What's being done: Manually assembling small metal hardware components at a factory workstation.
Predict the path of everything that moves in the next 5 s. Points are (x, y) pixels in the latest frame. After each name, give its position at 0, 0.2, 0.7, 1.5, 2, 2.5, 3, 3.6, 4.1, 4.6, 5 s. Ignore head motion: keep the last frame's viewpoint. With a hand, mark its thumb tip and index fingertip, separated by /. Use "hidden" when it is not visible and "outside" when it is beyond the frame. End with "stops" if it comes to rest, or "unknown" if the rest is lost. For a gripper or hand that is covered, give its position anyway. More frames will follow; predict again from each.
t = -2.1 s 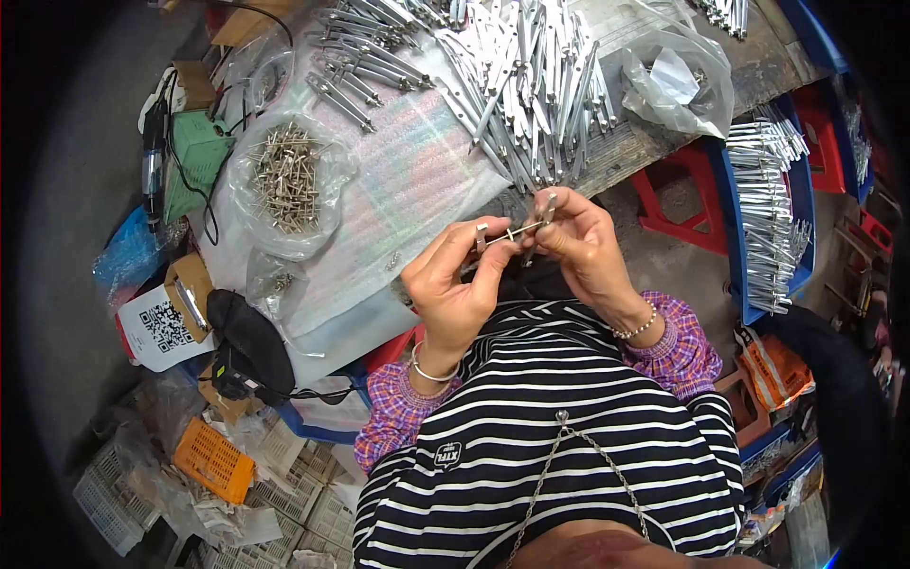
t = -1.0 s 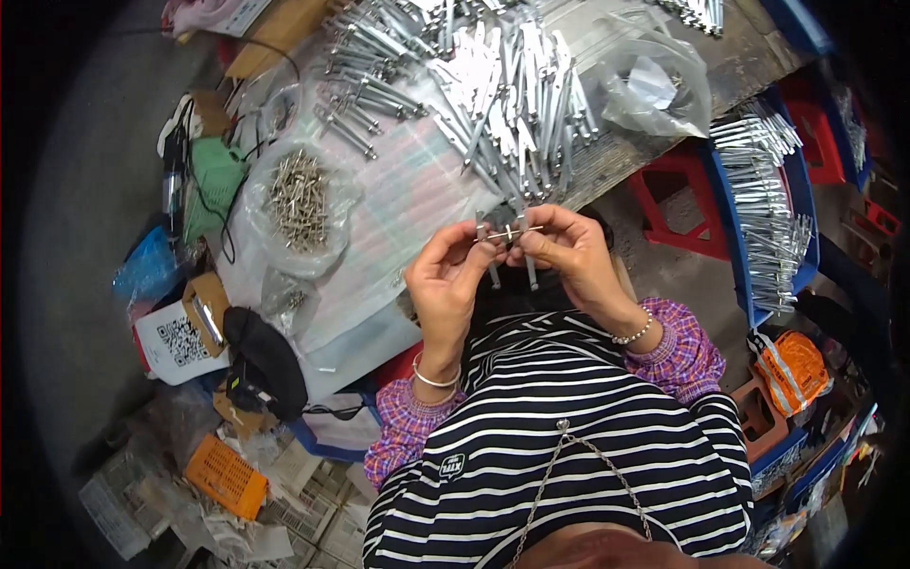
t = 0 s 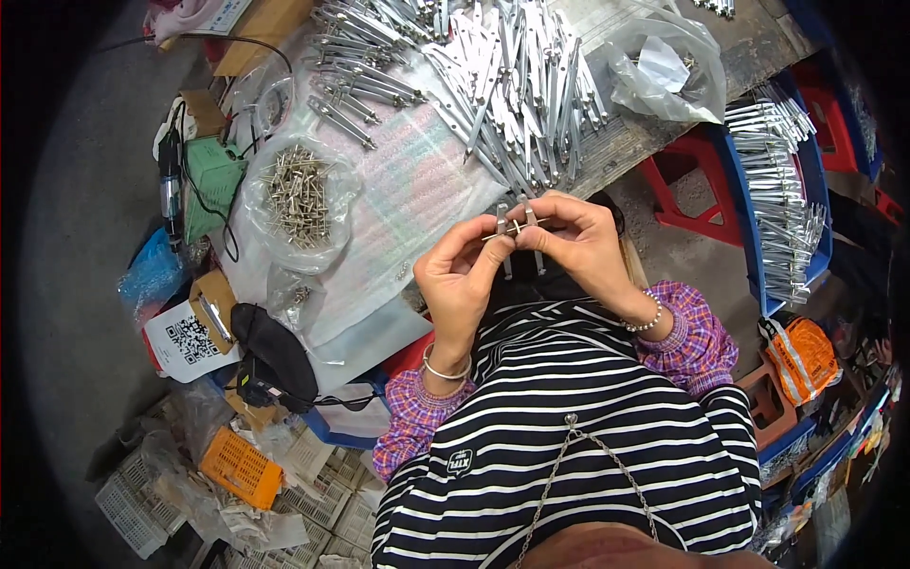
two-legged metal assembly with threaded cross pin: (518, 232) (513, 234) (514, 237) (519, 234) (515, 233) (517, 236) (536, 240) (521, 246) (556, 220) (530, 233) (515, 260)
left hand: (504, 239)/(495, 220) (504, 240)/(495, 216) (506, 244)/(497, 222) (508, 241)/(499, 222) (508, 237)/(499, 217) (509, 245)/(495, 214) (529, 265)/(522, 227) (517, 237)/(470, 158) (539, 257)/(531, 204) (506, 259)/(492, 227) (478, 235)/(484, 200)
right hand: (522, 238)/(515, 218) (528, 238)/(521, 217) (525, 245)/(521, 225) (526, 237)/(523, 221) (523, 235)/(519, 217) (524, 240)/(520, 215) (543, 243)/(533, 225) (539, 257)/(533, 239) (568, 219)/(560, 202) (545, 230)/(535, 209) (529, 268)/(522, 255)

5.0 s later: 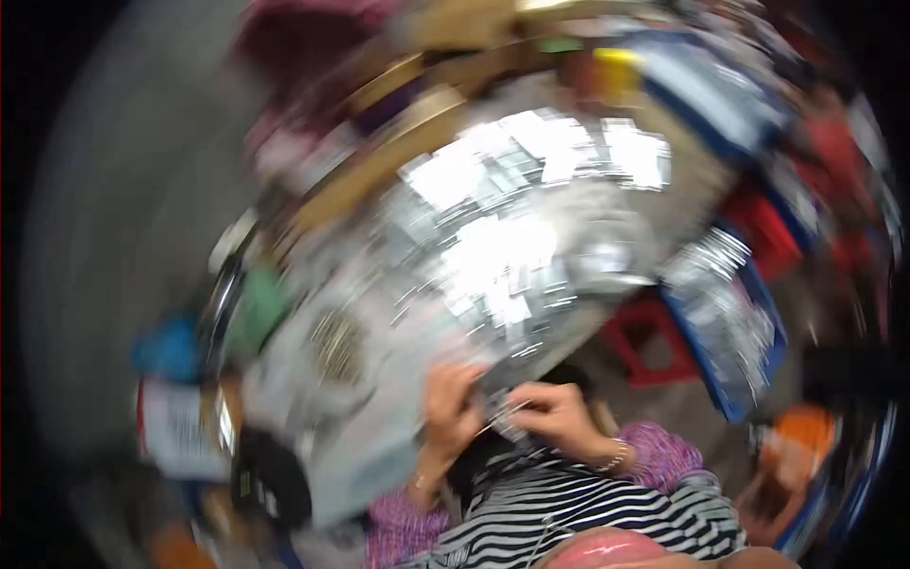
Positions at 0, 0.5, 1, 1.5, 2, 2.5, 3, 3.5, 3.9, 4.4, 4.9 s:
two-legged metal assembly with threaded cross pin: (500, 415) (491, 399) (509, 401) (503, 395) (509, 408) (501, 403) stops
left hand: (472, 400)/(478, 373) (495, 381)/(468, 331) (503, 405)/(501, 382) (495, 405)/(489, 387) (503, 412)/(498, 392) (494, 402)/(489, 386) (496, 400)/(490, 383) (502, 400)/(497, 388) (501, 404)/(493, 387) (498, 402)/(489, 382) (496, 399)/(486, 378)
right hand: (511, 420)/(505, 412) (515, 416)/(510, 397) (515, 402)/(512, 382) (518, 405)/(512, 388) (517, 408)/(513, 394) (511, 423)/(503, 409) (510, 424)/(502, 414) (512, 425)/(506, 417) (510, 428)/(499, 417) stops

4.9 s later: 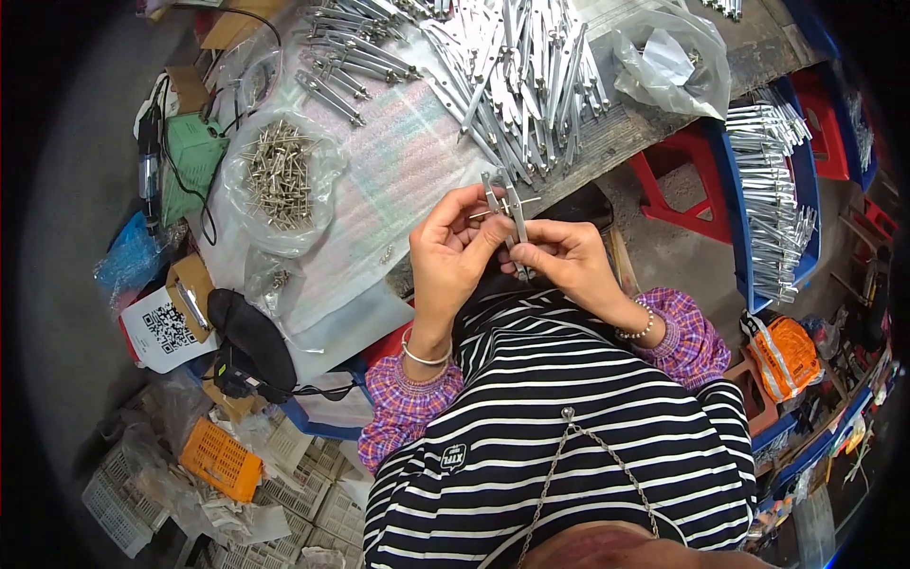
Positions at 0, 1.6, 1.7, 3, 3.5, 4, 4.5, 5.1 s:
left hand: (503, 218)/(490, 187) (506, 245)/(492, 229) (506, 241)/(492, 226) (497, 226)/(491, 224) (505, 230)/(493, 216) (502, 230)/(491, 213) (510, 225)/(493, 214) (502, 228)/(490, 219)

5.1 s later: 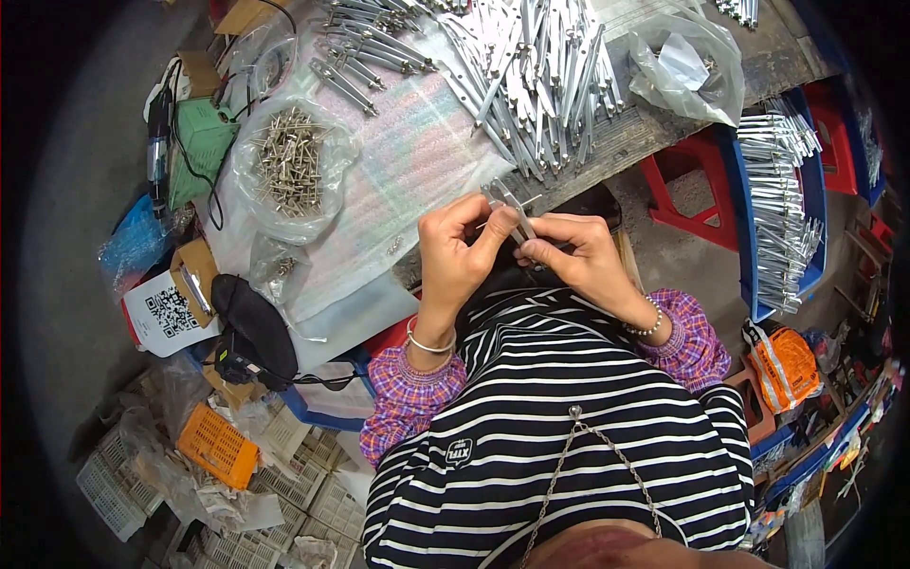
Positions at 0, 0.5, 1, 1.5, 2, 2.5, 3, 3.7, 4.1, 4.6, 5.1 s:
two-legged metal assembly with threaded cross pin: (513, 219) (512, 220) (515, 218) (515, 212) (515, 215) (516, 219) (514, 216) (515, 216) (499, 221) (500, 217) (749, 38)
left hand: (511, 224)/(500, 215) (516, 212)/(501, 219) (514, 208)/(499, 219) (512, 199)/(508, 207) (516, 205)/(503, 212) (518, 206)/(510, 216) (519, 207)/(508, 209) (516, 217)/(506, 196) (508, 217)/(498, 213) (502, 211)/(496, 199) (479, 207)/(482, 200)
right hand: (527, 249)/(520, 237) (528, 247)/(518, 237) (525, 251)/(513, 237) (527, 242)/(517, 234) (529, 244)/(520, 235) (527, 248)/(517, 235) (528, 247)/(518, 234) (527, 248)/(514, 234) (528, 249)/(522, 237) (527, 244)/(515, 231) (753, 34)/(738, 29)

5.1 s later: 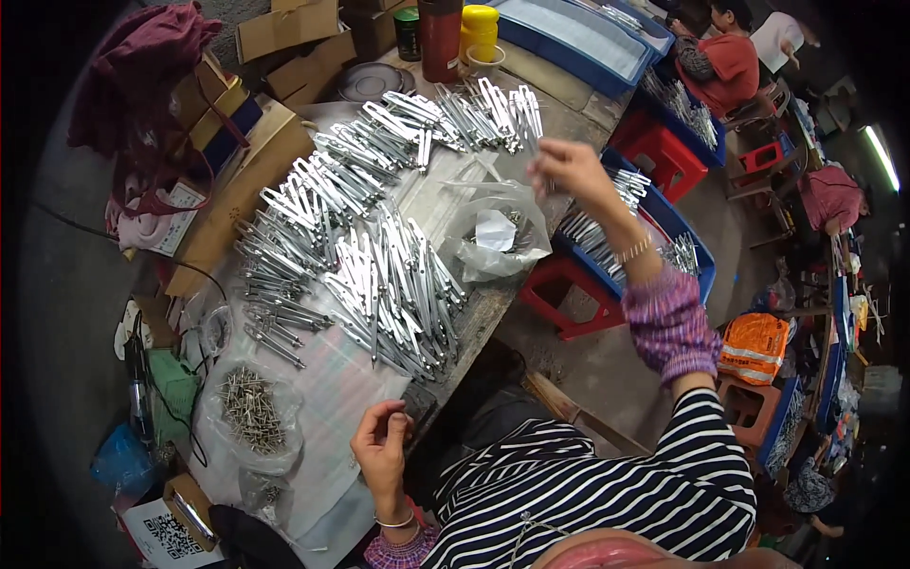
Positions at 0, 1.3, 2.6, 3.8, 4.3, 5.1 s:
two-legged metal assembly with threaded cross pin: (537, 164) (548, 127) hidden hidden hidden hidden
slim silver metal leg piece: hidden hidden hidden (196, 505) (184, 517) (386, 409)
left hand: (401, 410)/(403, 404) (412, 411)/(413, 406) (417, 391)/(419, 387) (194, 500)/(185, 502) (175, 507)/(170, 505) (398, 448)/(382, 439)
right hand: (540, 156)/(530, 158) (525, 43)/(537, 60) (559, 66)/(550, 54) (457, 435)/(440, 428) (458, 442)/(440, 436) (388, 415)/(382, 418)

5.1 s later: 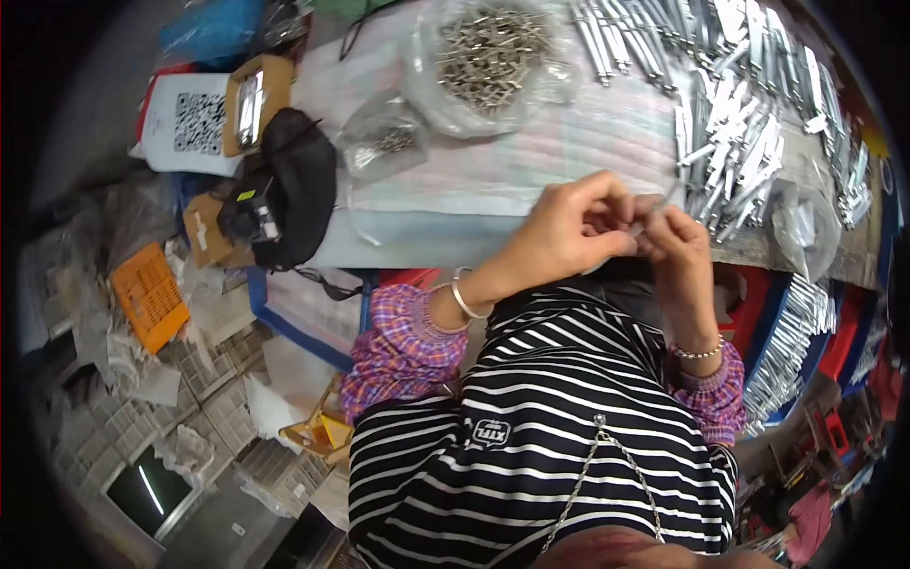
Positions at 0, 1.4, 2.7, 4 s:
slim silver metal leg piece: (657, 209) (567, 177) (629, 182) (635, 176)
left hand: (621, 245)/(620, 222) (384, 137)/(386, 129) (576, 201)/(575, 197) (576, 199)/(573, 193)
right hand: (649, 213)/(633, 207) (579, 193)/(573, 173) (596, 205)/(595, 190) (598, 198)/(596, 182)

